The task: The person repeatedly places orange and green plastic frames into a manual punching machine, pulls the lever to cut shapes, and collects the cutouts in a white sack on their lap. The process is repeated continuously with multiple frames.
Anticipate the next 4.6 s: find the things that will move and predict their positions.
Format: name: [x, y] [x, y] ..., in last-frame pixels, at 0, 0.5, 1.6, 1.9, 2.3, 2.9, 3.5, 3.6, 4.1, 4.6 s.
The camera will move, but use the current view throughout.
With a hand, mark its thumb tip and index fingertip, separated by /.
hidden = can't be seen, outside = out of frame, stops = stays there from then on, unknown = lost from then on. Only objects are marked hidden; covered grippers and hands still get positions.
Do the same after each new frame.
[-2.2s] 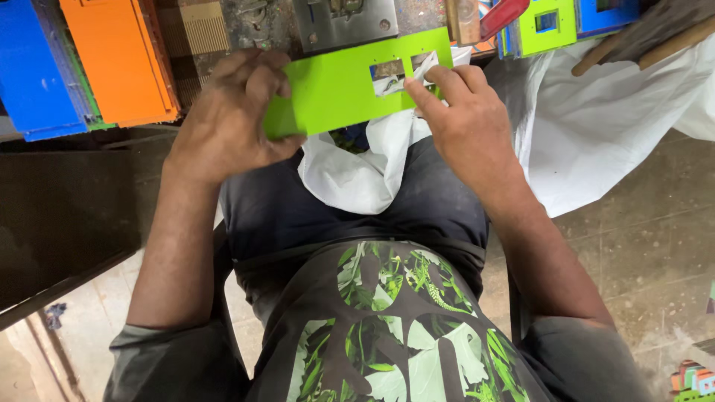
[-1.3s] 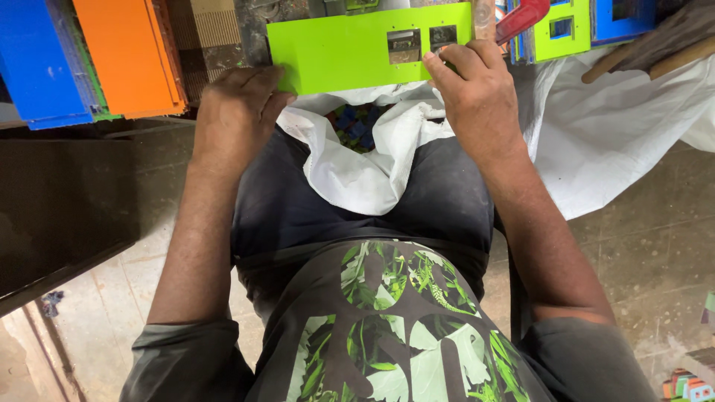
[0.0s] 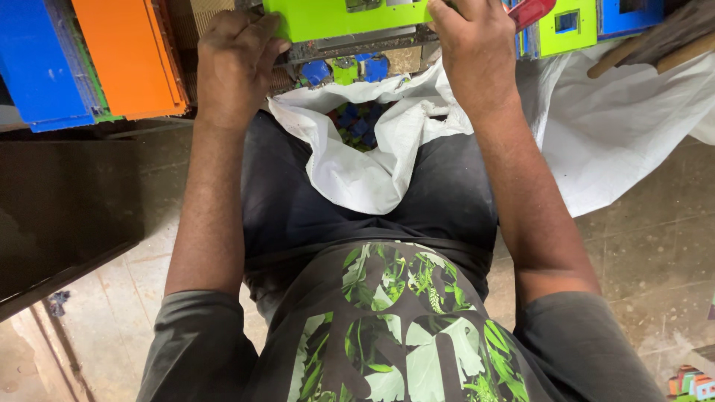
lime green plastic panel with square windows: [355, 16] [356, 18] [348, 14] [353, 18] [434, 153] [599, 67] [616, 43] [591, 27] stops
orange plastic panel with square windows: [126, 47] [126, 47] [126, 47] [126, 47] [126, 47] [100, 27] [144, 83] [171, 84] [285, 129] [380, 66]
left hand: [283, 42]/[274, 15] [283, 44]/[272, 14] [281, 43]/[269, 15] [275, 45]/[266, 12] [201, 83]/[146, 68] [125, 115]/[75, 105] [157, 190]/[106, 165] [170, 190]/[113, 163] [246, 208]/[200, 165] [316, 115]/[302, 69]
right hand: [439, 22]/[436, 7] [437, 26]/[434, 5] [439, 16]/outside [438, 21]/[424, 2] [502, 181]/[495, 156] [564, 121]/[579, 110] [621, 56]/[624, 51] [588, 50]/[591, 52] [559, 6]/[567, 5] [442, 99]/[437, 72]

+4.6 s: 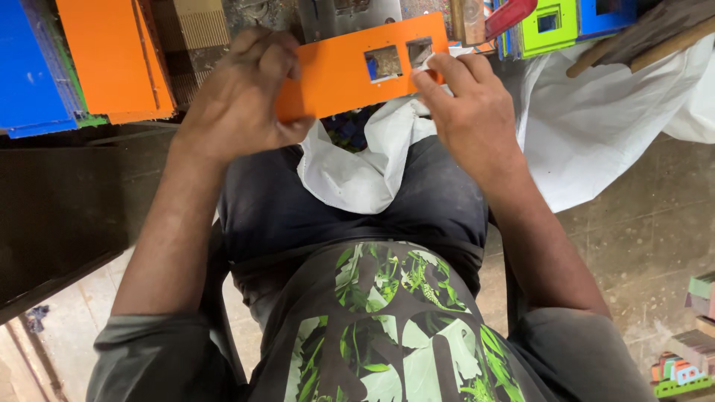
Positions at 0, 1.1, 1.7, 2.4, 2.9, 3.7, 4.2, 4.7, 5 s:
orange plastic panel with square windows: [360, 67] [356, 8] [342, 1] [339, 5] [336, 9] [371, 50] [489, 150] [575, 41] [537, 0]
orange plastic panel with square windows: [109, 50] [109, 50] [109, 50] [109, 50] [109, 50] [109, 50] [109, 50] [124, 22] [114, 40]
left hand: [299, 117]/[283, 71] [279, 43]/[276, 17] [279, 40]/[268, 15] [280, 44]/[262, 13] [282, 47]/[259, 6] [297, 95]/[275, 49] [252, 139]/[220, 130] [163, 104]/[114, 90] [144, 111]/[96, 103]
right hand: [421, 98]/[415, 72] [446, 22]/[437, 2] [444, 22]/outside [442, 20]/outside [439, 20]/outside [445, 80]/[441, 62] [542, 201]/[556, 183] [543, 107]/[568, 111] [503, 62]/[523, 62]

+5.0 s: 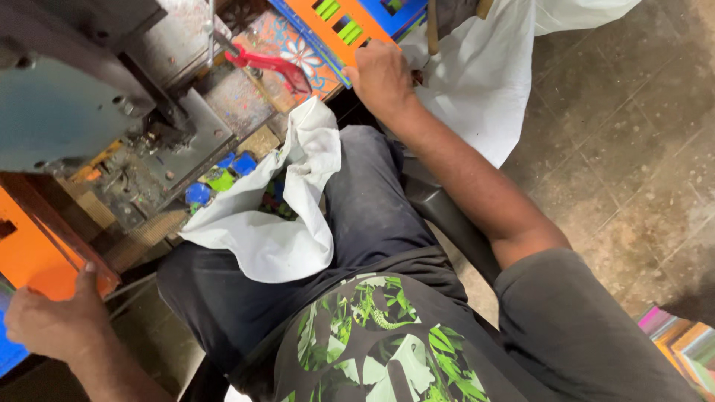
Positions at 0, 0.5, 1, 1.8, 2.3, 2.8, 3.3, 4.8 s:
orange plastic panel with square windows: [330, 16] [331, 20] [347, 46] stops
orange plastic panel with square windows: [28, 248] [22, 261] [161, 279] [224, 180] [208, 165] [201, 161] [201, 161] [187, 152]
left hand: [92, 283]/[47, 302] [69, 288]/[30, 302] [165, 375]/[96, 344] [220, 241]/[164, 222] [190, 231]/[145, 219] [186, 225]/[145, 215] [187, 223]/[145, 212] [157, 197]/[126, 183]
right hand: [343, 73]/[358, 63] [336, 66]/[354, 49] [287, 229]/[255, 189] [311, 161]/[299, 139] [301, 146]/[280, 125] [294, 137]/[282, 115] [294, 142]/[277, 126] [278, 108]/[260, 100]

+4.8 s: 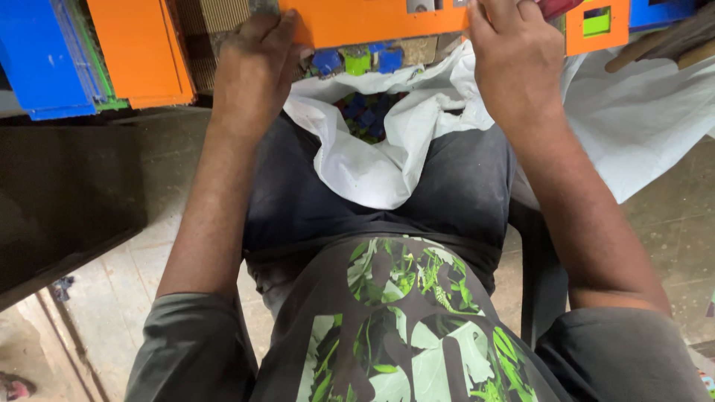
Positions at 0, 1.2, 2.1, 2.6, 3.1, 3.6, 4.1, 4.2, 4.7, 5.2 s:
orange plastic panel with square windows: [378, 18] [383, 7] [377, 9] [376, 7] [412, 85] [643, 59] [597, 24] stops
orange plastic panel with square windows: [140, 42] [140, 42] [140, 42] [140, 42] [140, 42] [134, 11] [123, 22] [187, 84] [390, 61] [396, 42]
left hand: [307, 45]/[295, 9] [303, 26]/outside [303, 28]/outside [302, 28]/[287, 7] [290, 95]/[281, 72] [173, 71]/[111, 64] [145, 123]/[94, 105] [175, 178]/[109, 144] [319, 105]/[305, 63] [319, 102]/[306, 35]
right hand: [486, 35]/[479, 14] [483, 16]/[482, 11] [478, 7]/[478, 6] [457, 17]/[483, 4] [495, 126]/[497, 97] [610, 145]/[634, 138] [588, 30]/[616, 11] [575, 73]/[606, 46] [456, 88]/[455, 58] [466, 75]/[468, 47]

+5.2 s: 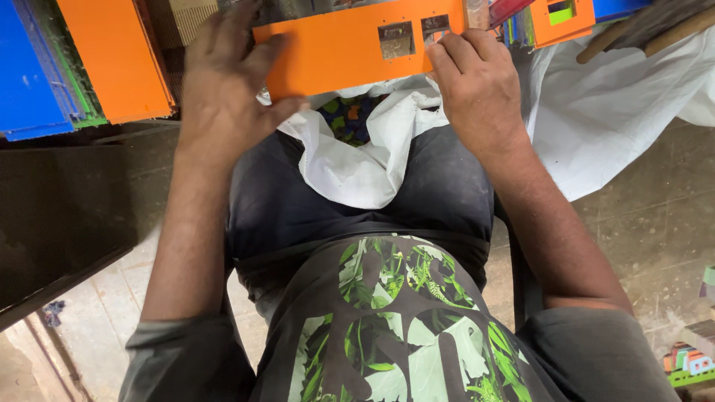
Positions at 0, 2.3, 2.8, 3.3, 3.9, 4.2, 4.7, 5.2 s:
orange plastic panel with square windows: [360, 47] [357, 4] [354, 12] [340, 22] [338, 18] [380, 112] [644, 44] [562, 12]
orange plastic panel with square windows: [115, 50] [115, 50] [115, 50] [115, 50] [115, 50] [115, 50] [117, 29] [200, 111]
left hand: [293, 109]/[274, 45] [256, 39]/[266, 24] [261, 44]/[260, 26] [260, 48]/[256, 26] [261, 47]/[258, 23] [232, 104]/[198, 99] [159, 81]/[86, 62] [191, 192]/[118, 137]

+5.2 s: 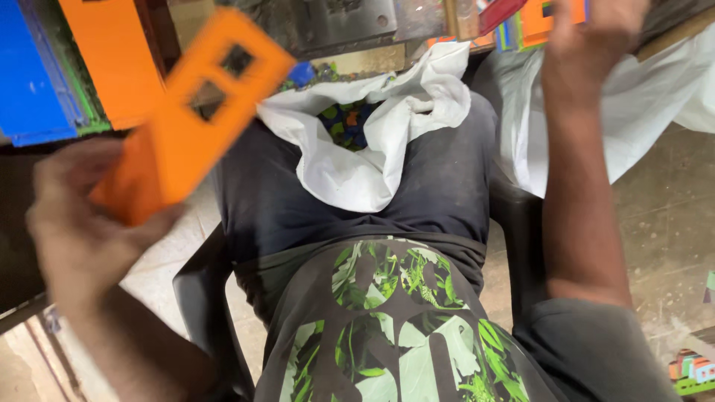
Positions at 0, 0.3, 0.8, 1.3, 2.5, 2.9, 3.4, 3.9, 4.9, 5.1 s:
orange plastic panel with square windows: [192, 117] [349, 82] [360, 51] [347, 46] [331, 14] [328, 11] [329, 9] [334, 22] [341, 35] [388, 136]
left hand: [184, 197]/[110, 144] [293, 141]/[276, 84] [305, 99]/[285, 53] [279, 97]/[261, 60] [269, 49]/[262, 17] [271, 48]/[260, 15] [269, 47]/[259, 16] [265, 52]/[256, 18] [262, 98]/[248, 66] [177, 76]/[130, 64]
right hand: [568, 6]/outside [422, 113]/[420, 76] [422, 81]/[423, 52] [425, 75]/[423, 47] [434, 21]/[431, 12] [442, 21]/[429, 2] [445, 20]/[428, 0] [434, 19]/[431, 13] [426, 57]/[421, 46] [475, 139]/[469, 121]

